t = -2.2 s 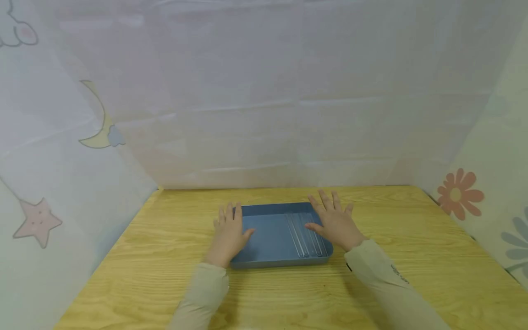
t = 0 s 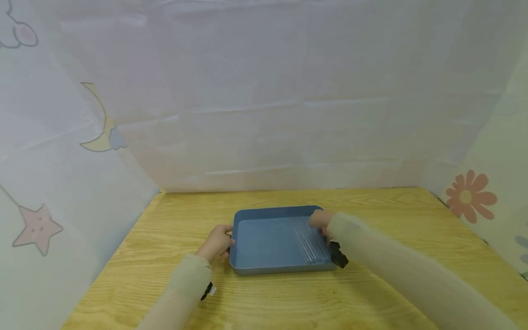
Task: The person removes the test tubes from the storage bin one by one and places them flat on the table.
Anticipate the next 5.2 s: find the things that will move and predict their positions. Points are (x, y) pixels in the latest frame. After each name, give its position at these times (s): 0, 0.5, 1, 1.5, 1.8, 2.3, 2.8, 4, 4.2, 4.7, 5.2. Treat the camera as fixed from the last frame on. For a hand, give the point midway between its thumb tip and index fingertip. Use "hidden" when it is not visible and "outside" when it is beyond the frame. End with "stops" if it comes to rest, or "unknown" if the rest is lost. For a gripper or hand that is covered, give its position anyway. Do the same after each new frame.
clear glass test tube: (321, 241) (317, 241) (313, 242) (309, 240) (313, 236) (326, 231) (335, 231) (355, 234) (356, 236) (359, 240) (358, 242)

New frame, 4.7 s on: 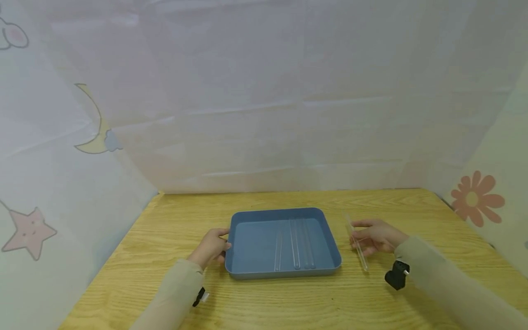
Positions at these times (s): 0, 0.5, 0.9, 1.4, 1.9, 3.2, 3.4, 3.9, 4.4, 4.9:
right hand: (358, 230) (359, 233) (358, 232) (354, 231) (359, 231) (353, 221) (349, 220) (340, 218) (331, 219) (324, 219)

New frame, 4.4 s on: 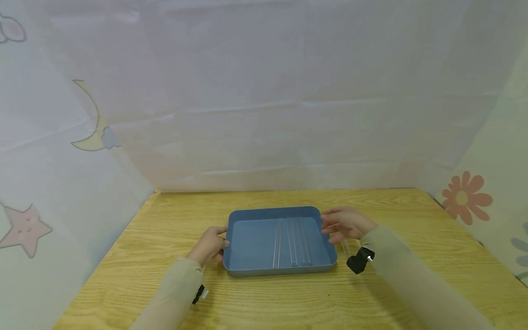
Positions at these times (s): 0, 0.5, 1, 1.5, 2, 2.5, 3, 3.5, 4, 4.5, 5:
clear glass test tube: (305, 242) (305, 242) (305, 242) (305, 242) (305, 242) (305, 242) (306, 241) (307, 239) (313, 233) (320, 229) (326, 229)
right hand: (328, 217) (321, 217) (315, 220) (312, 220) (308, 229) (306, 232) (307, 232) (310, 227) (314, 223) (318, 215) (326, 213)

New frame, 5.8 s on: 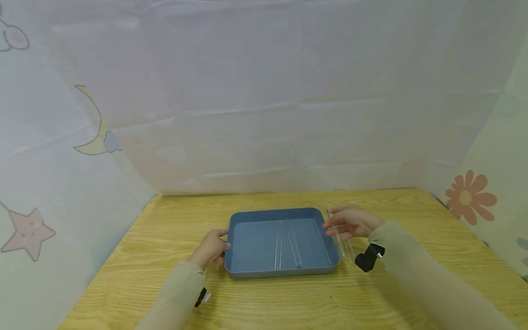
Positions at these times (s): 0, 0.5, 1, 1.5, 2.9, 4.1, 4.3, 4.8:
clear glass test tube: (336, 233) (343, 233) (348, 232) (356, 233) (371, 237) (374, 242) (373, 243) (370, 240)
right hand: (335, 216) (341, 217) (346, 218) (354, 219) (371, 223) (373, 228) (373, 228) (369, 227)

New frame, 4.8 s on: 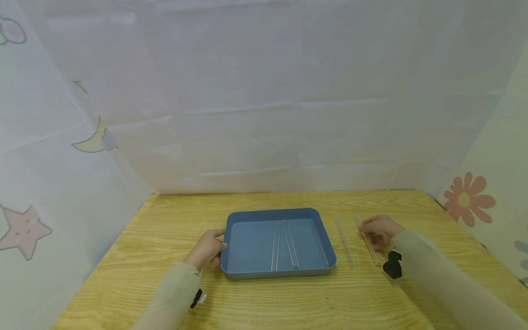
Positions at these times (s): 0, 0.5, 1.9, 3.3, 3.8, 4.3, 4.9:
right hand: (367, 228) (366, 231) (371, 229) (350, 217) (337, 218) (325, 219) (320, 221)

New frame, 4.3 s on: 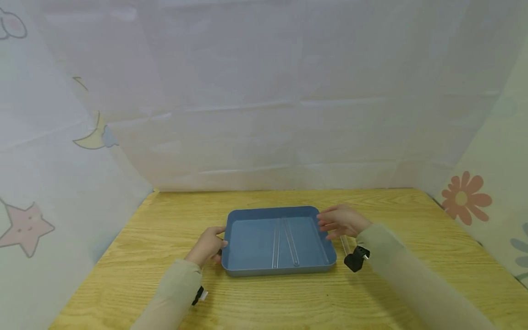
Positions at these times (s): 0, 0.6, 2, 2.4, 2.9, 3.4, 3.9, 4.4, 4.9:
clear glass test tube: (320, 242) (320, 242) (314, 243) (312, 241) (310, 232) (316, 233) (318, 233) (320, 233) (323, 233)
right hand: (325, 217) (320, 219) (309, 229) (308, 234) (308, 220) (314, 221) (317, 219) (318, 218) (322, 218)

